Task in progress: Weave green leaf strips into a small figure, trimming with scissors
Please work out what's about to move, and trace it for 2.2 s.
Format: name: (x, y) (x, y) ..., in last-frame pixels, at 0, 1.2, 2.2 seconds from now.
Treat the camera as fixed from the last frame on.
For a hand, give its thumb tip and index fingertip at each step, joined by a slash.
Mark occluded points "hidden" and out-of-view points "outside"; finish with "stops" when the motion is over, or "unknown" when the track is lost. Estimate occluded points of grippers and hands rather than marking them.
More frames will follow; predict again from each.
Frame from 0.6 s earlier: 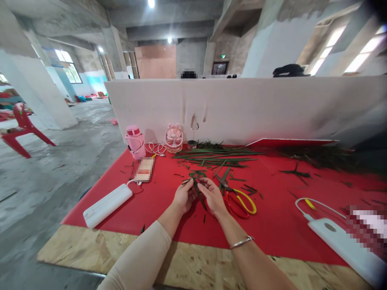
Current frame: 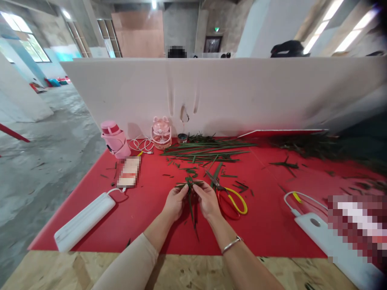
woven green leaf figure: (190, 190) (186, 186) (227, 138)
right hand: (194, 185)/(195, 182) (194, 188)/(196, 188) (225, 142)/(223, 142)

